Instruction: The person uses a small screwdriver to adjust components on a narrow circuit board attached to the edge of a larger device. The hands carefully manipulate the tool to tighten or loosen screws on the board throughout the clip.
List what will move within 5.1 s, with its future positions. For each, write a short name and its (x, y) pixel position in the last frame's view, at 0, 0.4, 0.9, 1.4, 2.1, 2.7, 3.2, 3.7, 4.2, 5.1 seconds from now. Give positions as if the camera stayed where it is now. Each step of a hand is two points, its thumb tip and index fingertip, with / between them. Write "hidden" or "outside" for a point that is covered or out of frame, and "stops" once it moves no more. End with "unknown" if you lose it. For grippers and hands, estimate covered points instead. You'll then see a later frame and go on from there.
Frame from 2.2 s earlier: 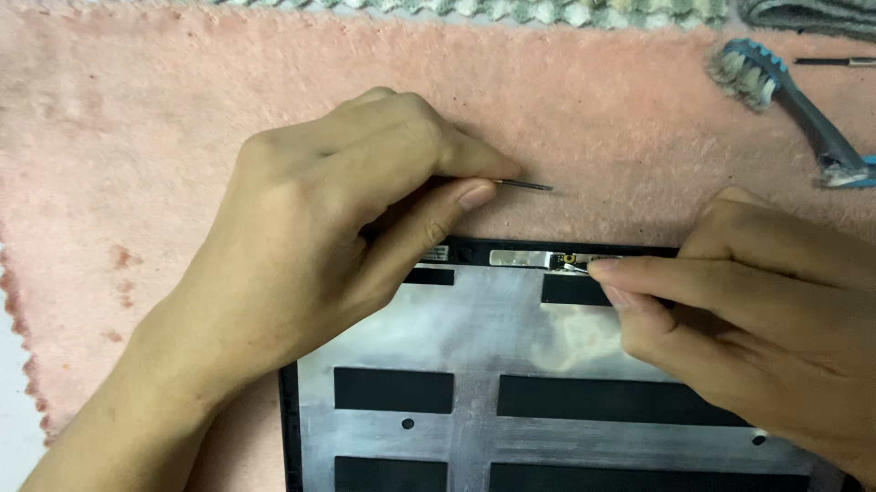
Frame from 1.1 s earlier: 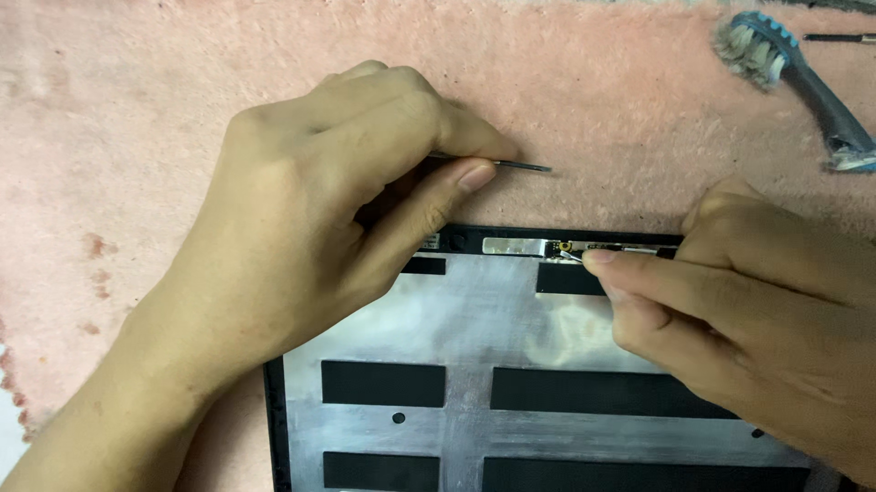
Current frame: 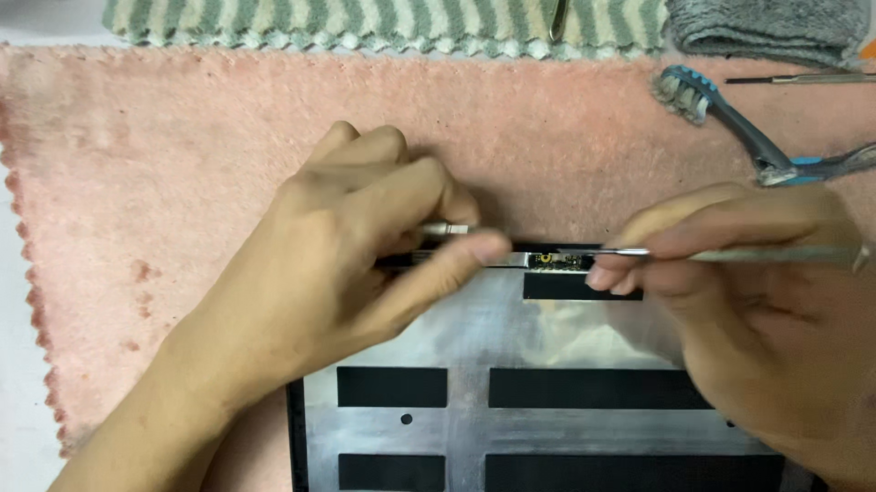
silver precision screwdriver with round cap: (712, 256) (685, 282) (683, 307) (678, 326) (672, 302) (654, 295) (665, 314) (659, 310) (663, 313) (688, 262)
small black-tipped screwdriver: (435, 230) (487, 340) (487, 334) (490, 333) (472, 328) (462, 305) (465, 302) (467, 302) (465, 300) (461, 292)
left hand: (502, 249)/(449, 242) (504, 271)/(516, 273) (504, 269)/(515, 270) (507, 273)/(514, 267) (508, 290)/(504, 270) (510, 298)/(514, 253) (512, 292)/(509, 256) (514, 293)/(499, 272) (515, 290)/(492, 278) (513, 309)/(515, 253)
right hand: (645, 249)/(653, 242) (619, 267)/(615, 273) (613, 272)/(594, 294) (609, 292)/(585, 294) (608, 277)/(590, 286) (590, 261)/(580, 273) (615, 269)/(587, 290) (604, 265)/(585, 290) (609, 297)/(572, 289) (620, 252)/(617, 258)

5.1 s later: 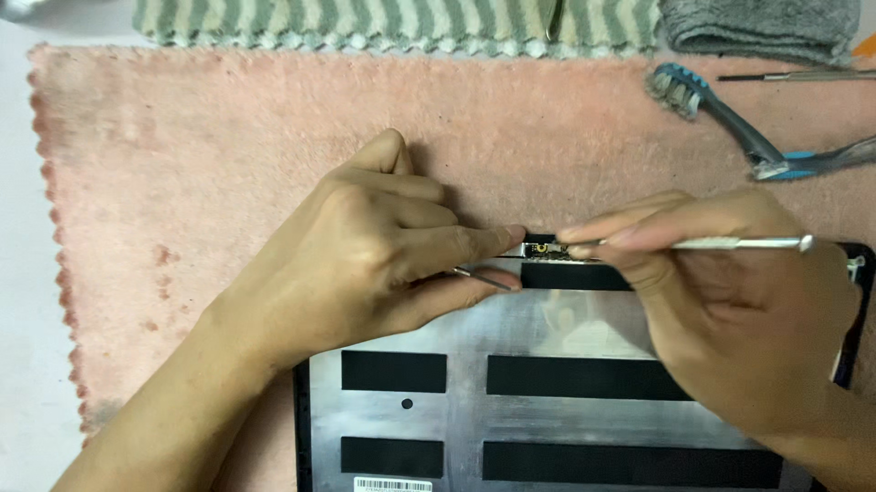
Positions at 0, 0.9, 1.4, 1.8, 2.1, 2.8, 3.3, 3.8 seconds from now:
silver precision screwdriver with round cap: (682, 245) (685, 256) (683, 263) (682, 266) (683, 269) (677, 290) (689, 264) (680, 280)
small black-tipped screwdriver: (463, 272) (479, 253) hidden hidden hidden hidden hidden hidden
left hand: (512, 288)/(516, 236) (488, 239)/(482, 232) (490, 251)/(459, 272) (487, 256)/(475, 274) (487, 253)/(466, 275) stops
right hand: (616, 235)/(614, 242) (613, 253)/(635, 244) (596, 256)/(623, 255) (597, 258)/(620, 258) (593, 262)/(625, 259) (590, 270)/(607, 263) (601, 254)/(604, 267) (592, 257)/(609, 268)

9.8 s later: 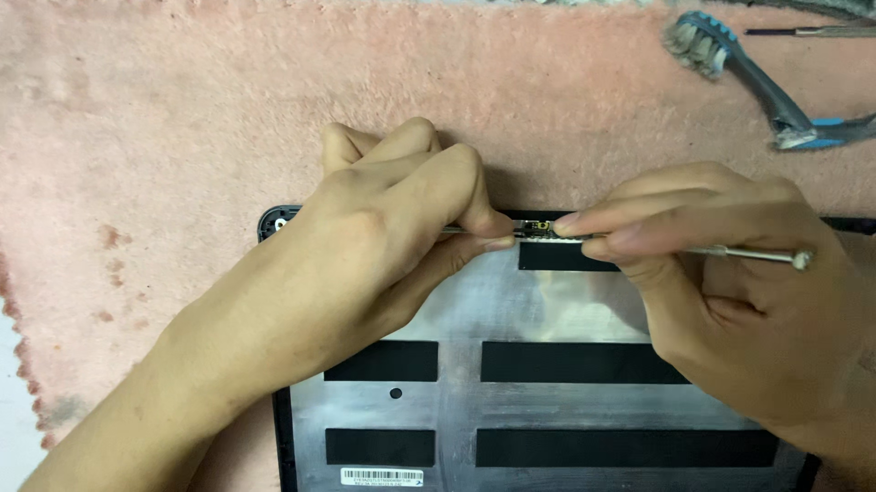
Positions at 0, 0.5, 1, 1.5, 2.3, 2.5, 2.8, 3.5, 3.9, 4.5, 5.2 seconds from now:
silver precision screwdriver with round cap: (687, 249) (682, 266) (683, 262) (680, 249) (682, 264) (701, 247) (684, 258) (683, 260) (688, 259) (687, 266) (692, 266)
right hand: (611, 216)/(607, 243) (611, 232)/(601, 242) (615, 216)/(594, 250) (609, 212)/(602, 249) (609, 222)/(596, 247) (633, 230)/(612, 238) (609, 223)/(605, 254) (610, 220)/(601, 241) (604, 236)/(607, 239) (614, 227)/(605, 243) (620, 234)/(609, 241)

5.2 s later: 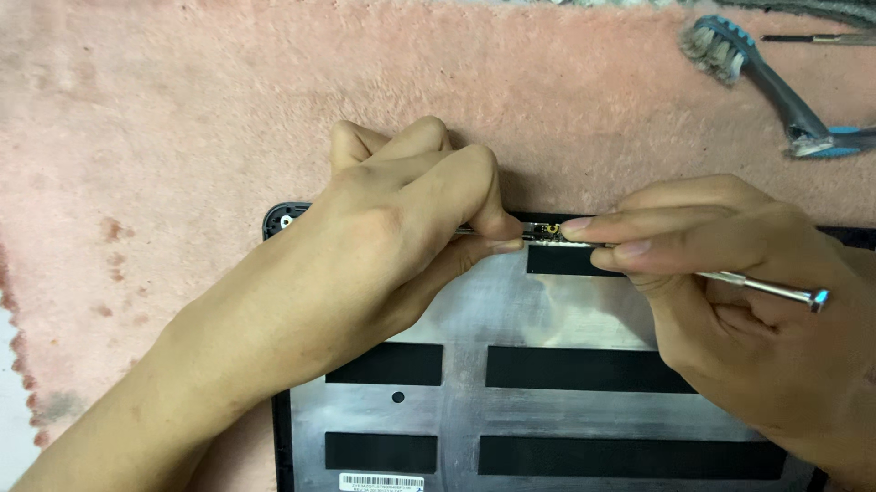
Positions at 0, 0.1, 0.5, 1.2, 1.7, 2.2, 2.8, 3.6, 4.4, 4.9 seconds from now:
silver precision screwdriver with round cap: (701, 273) (701, 274) (700, 274) (699, 276) (701, 273) (703, 270) (706, 271) (701, 284) (693, 282) (740, 218)
right hand: (628, 240)/(617, 247) (631, 244)/(615, 242) (622, 230)/(618, 246) (626, 232)/(628, 252) (627, 237)/(608, 252) (620, 234)/(611, 244) (694, 255)/(618, 252) (644, 243)/(609, 251) (618, 230)/(598, 259) (644, 205)/(660, 210)

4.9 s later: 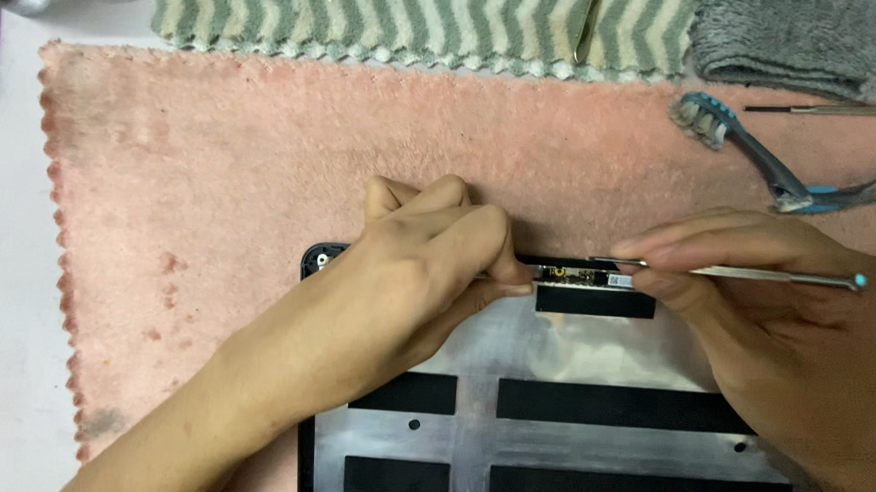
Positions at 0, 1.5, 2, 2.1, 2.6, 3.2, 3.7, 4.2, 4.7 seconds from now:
silver precision screwdriver with round cap: (725, 272) (724, 337) (720, 325) (718, 323) (716, 316) (708, 297) (701, 288) (716, 301) (708, 306)
right hand: (641, 256)/(655, 261) (603, 296)/(621, 294) (633, 286)/(636, 300) (633, 287)/(635, 295) (637, 285)/(623, 293) (643, 271)/(636, 283) (633, 275)/(626, 284) (637, 292)/(650, 284) (627, 295)/(641, 286)

